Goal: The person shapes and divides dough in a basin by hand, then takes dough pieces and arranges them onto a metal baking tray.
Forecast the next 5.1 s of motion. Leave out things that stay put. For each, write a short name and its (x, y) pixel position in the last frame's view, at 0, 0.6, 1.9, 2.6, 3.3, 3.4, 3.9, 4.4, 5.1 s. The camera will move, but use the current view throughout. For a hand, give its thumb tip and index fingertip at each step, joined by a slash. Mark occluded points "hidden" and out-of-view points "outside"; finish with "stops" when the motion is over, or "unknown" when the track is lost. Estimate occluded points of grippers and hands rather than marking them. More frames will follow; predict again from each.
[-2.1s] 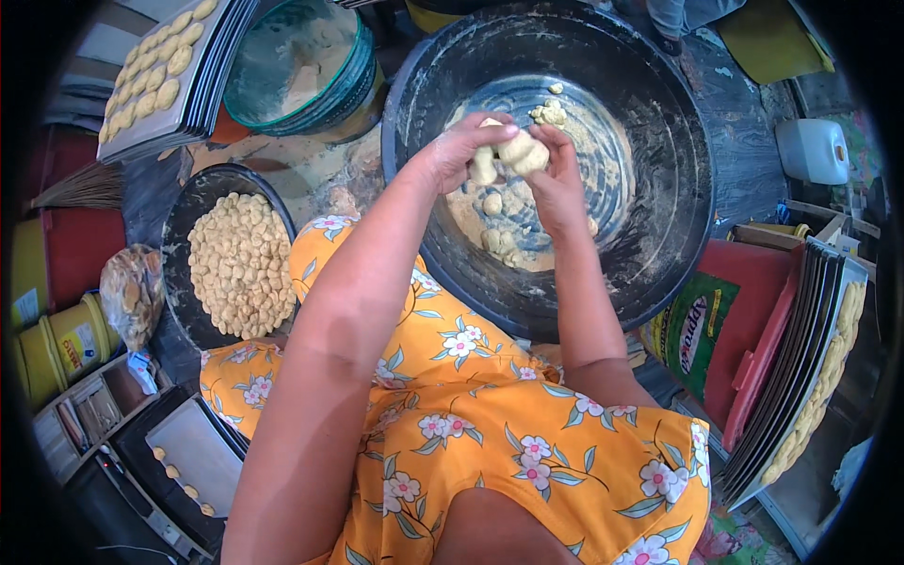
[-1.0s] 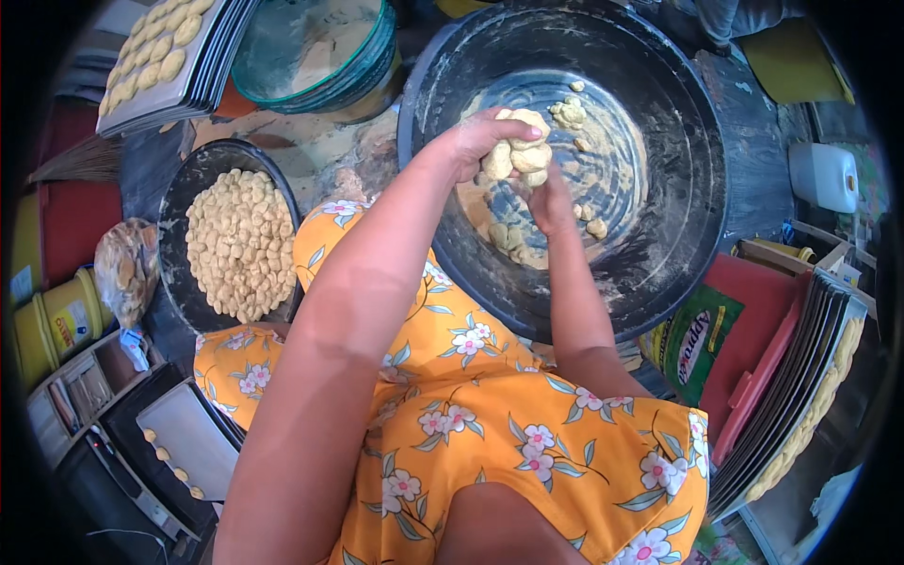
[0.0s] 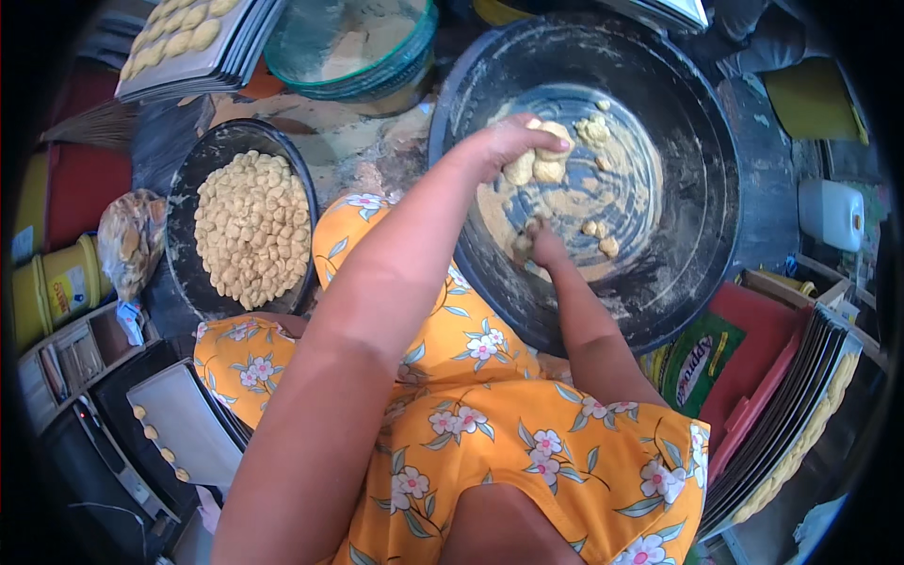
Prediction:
round dough piece: hidden hidden (194, 485) (182, 472) stops
round dough piece: hidden hidden (196, 454) (183, 444) (162, 437) stops
small round dough piece: hidden hidden (209, 436) (209, 436) (209, 436) (209, 436) (209, 436) (181, 435) (178, 435)
oblong dough piece: hidden hidden (222, 457) (222, 457) (222, 457) (222, 457) (222, 457) (222, 457) (166, 409)
bunch of dough pieces: (538, 154) (456, 194) hidden hidden hidden hidden hidden hidden hidden
left hand: (566, 148)/(559, 142) (469, 169)/(475, 155) (197, 470)/(196, 475) (191, 451)/(183, 453) (174, 427)/(167, 427) (195, 441)/(191, 436) (211, 461)/(208, 462) (201, 441)/(194, 441) (186, 424)/(176, 426)
right hand: (525, 250)/(532, 236) (563, 232)/(559, 215) (188, 446)/(177, 450) (184, 430)/(176, 430) (152, 394)/(149, 394) (154, 392)/(146, 392) (197, 452)/(188, 440) (183, 420)/(178, 414) (166, 405)/(158, 399)

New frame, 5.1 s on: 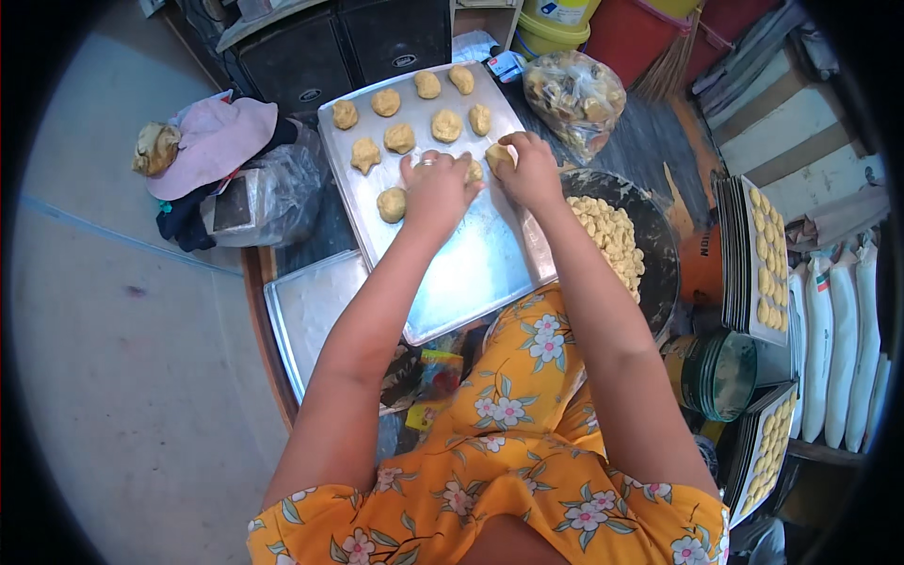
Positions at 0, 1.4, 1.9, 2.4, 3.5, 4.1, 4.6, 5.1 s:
round dough ball: (391, 205) (391, 205) (391, 205) (391, 205) (409, 210) (644, 430) hidden hidden
oblong dough piece: (499, 158) hidden (508, 156) (510, 157) (543, 178) (696, 372) hidden hidden
left hand: (472, 185)/(467, 159) (447, 140)/(456, 111) (467, 127)/(468, 95) (406, 150)/(401, 124) (471, 217)/(469, 183) (706, 446)/(722, 436) (661, 506)/(669, 501) (641, 480)/(645, 471)
right hand: (501, 158)/(506, 143) (476, 176)/(477, 149) (497, 168)/(503, 139) (503, 185)/(503, 155) (517, 179)/(532, 149) (682, 476)/(690, 470) (551, 478)/(553, 477) (615, 479)/(619, 486)

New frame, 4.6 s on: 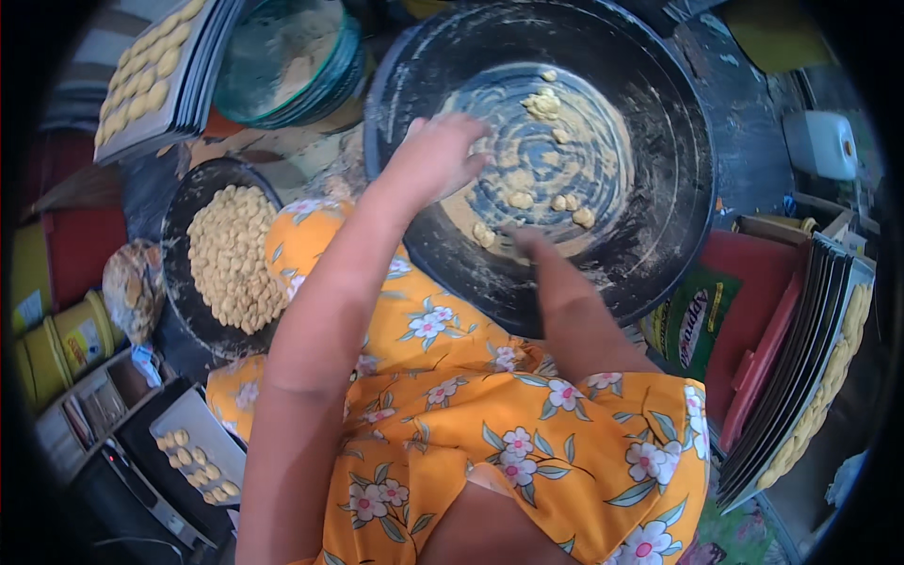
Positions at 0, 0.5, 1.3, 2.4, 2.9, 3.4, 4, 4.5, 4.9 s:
left hand: (485, 159)/(485, 130) (455, 172)/(449, 155) (448, 163)/(457, 133) (464, 158)/(462, 149) (433, 140)/(439, 127) (433, 161)/(435, 148) (442, 176)/(440, 156) (453, 171)/(453, 153) (448, 176)/(443, 150)
right hand: (499, 239)/(507, 226) (499, 157)/(516, 143) (463, 156)/(457, 131) (447, 169)/(460, 152) (467, 145)/(470, 136) (513, 232)/(505, 231) (447, 194)/(445, 162) (473, 168)/(474, 143) (530, 216)/(535, 228)

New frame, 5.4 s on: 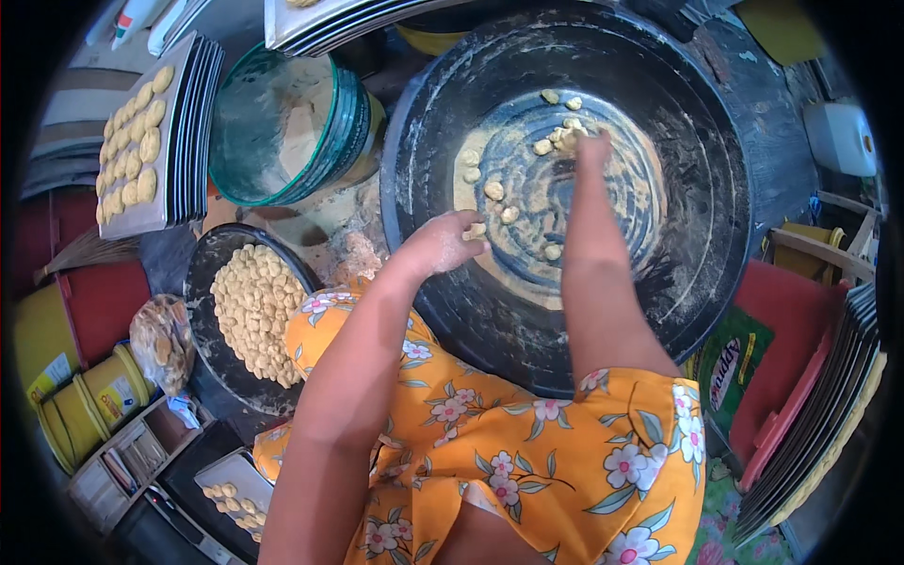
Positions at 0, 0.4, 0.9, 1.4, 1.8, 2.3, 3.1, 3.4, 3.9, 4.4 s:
soft lump of dough: (568, 137) (464, 175) (472, 359) (435, 471) (444, 481) (474, 370) (433, 426) (467, 365) (447, 408) hidden
left hand: (482, 249)/(475, 219) (487, 251)/(482, 219) (513, 251)/(496, 216) (515, 223)/(511, 194) (516, 196)/(520, 199) (499, 201)/(495, 164) (490, 194)/(501, 161) (504, 181)/(510, 159) (495, 218)/(508, 168) (500, 243)/(478, 211)
right hand: (565, 131)/(590, 123) (459, 209)/(464, 181) (501, 268)/(499, 221) (517, 241)/(529, 209) (524, 230)/(528, 188) (597, 178)/(597, 168) (515, 217)/(529, 165) (550, 188)/(556, 162) (577, 150)/(557, 155) (517, 277)/(529, 272)

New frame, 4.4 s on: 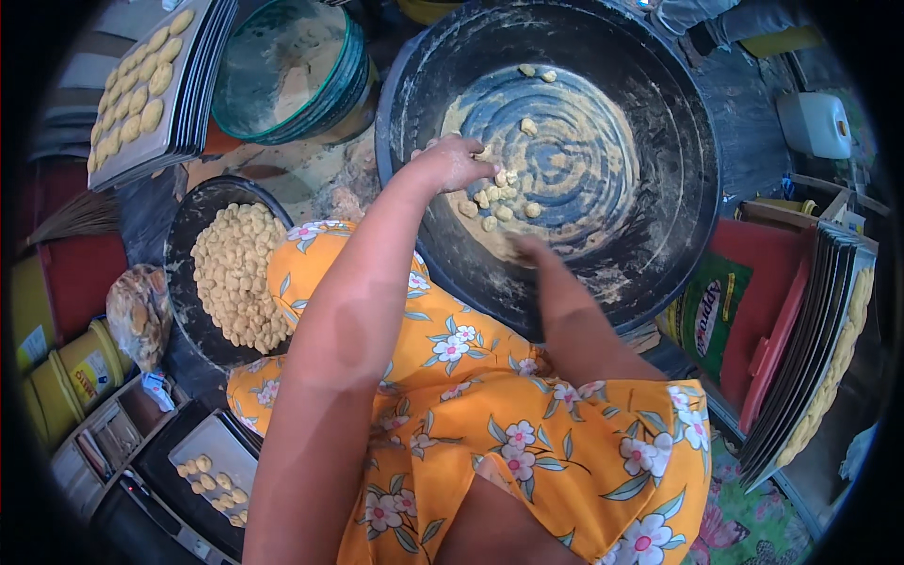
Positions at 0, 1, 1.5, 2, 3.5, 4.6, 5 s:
left hand: (500, 175)/(478, 152) (451, 121)/(440, 117) (457, 136)/(446, 128) (447, 136)/(439, 129) (464, 156)/(451, 147) (469, 145)/(458, 138) (471, 145)/(459, 135)
right hand: (504, 239)/(515, 237) (499, 124)/(535, 125) (565, 110)/(570, 108) (460, 219)/(460, 201) (571, 215)/(567, 210) (479, 112)/(489, 109) (497, 241)/(496, 248)

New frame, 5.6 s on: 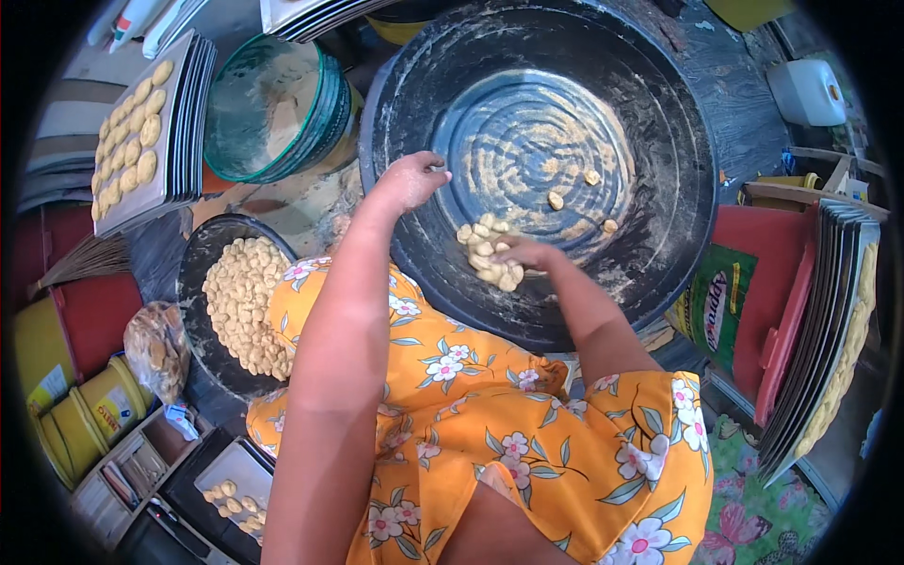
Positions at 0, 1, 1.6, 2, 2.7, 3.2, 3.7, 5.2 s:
left hand: (447, 177)/(438, 164) (461, 177)/(451, 165) (462, 176)/(452, 166) (438, 173)/(428, 161) (444, 190)/(436, 169) (431, 228)/(422, 206) (419, 215)/(418, 198) (412, 194)/(417, 188)
right hand: (493, 260)/(495, 246) (595, 206)/(613, 204) (447, 179)/(456, 154) (458, 251)/(459, 222) (519, 234)/(515, 218) (528, 265)/(529, 247) (539, 268)/(533, 254) (530, 272)/(524, 260)

